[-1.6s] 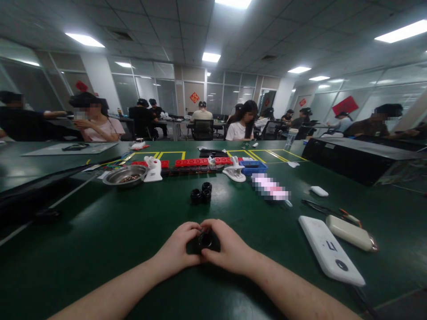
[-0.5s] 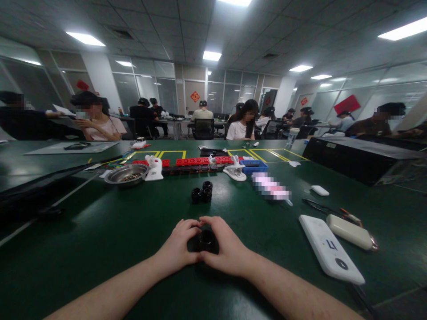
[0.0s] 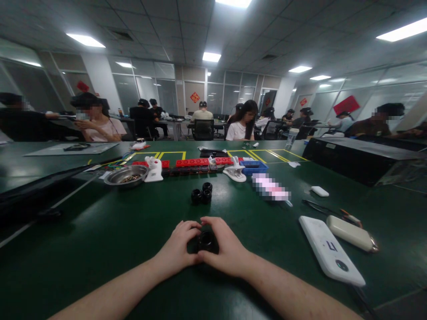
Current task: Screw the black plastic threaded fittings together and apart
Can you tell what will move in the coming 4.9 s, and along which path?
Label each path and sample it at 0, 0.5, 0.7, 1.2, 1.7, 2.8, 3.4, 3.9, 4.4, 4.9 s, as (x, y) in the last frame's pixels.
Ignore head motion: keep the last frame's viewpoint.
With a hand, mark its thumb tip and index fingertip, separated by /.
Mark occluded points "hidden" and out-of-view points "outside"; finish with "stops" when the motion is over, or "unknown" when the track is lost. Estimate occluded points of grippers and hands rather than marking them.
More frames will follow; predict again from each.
right hand: (204, 257)/(202, 221) (207, 251)/(203, 220) (203, 249)/(204, 221) (202, 250)/(202, 223) (203, 250)/(203, 225) (208, 250)/(200, 224) (204, 246)/(206, 219) (203, 251)/(203, 224) (203, 251)/(203, 229) (201, 250)/(203, 229)

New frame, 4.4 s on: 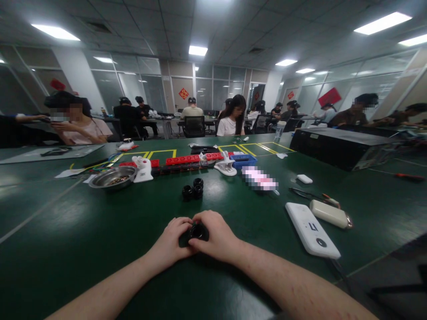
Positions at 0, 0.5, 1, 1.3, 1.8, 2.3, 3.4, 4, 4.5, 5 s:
right hand: (194, 243)/(193, 223) (192, 242)/(193, 223) (192, 245)/(193, 219) (191, 247)/(192, 215) (191, 246)/(195, 212) (191, 247)/(194, 211) (196, 248)/(188, 218) (196, 248)/(187, 217) (194, 249)/(189, 216) (194, 246)/(191, 213)

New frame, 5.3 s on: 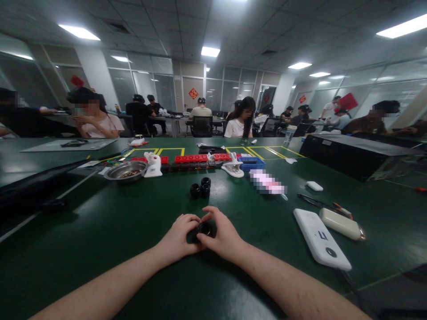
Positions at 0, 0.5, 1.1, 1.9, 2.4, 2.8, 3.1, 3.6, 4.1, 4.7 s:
right hand: (202, 237)/(203, 211) (203, 236)/(202, 213) (208, 238)/(201, 211) (202, 235)/(203, 214) (203, 235)/(203, 215) (203, 235)/(204, 217) (209, 239)/(200, 216) (209, 240)/(200, 219) (208, 238)/(201, 220) (208, 240)/(199, 215)

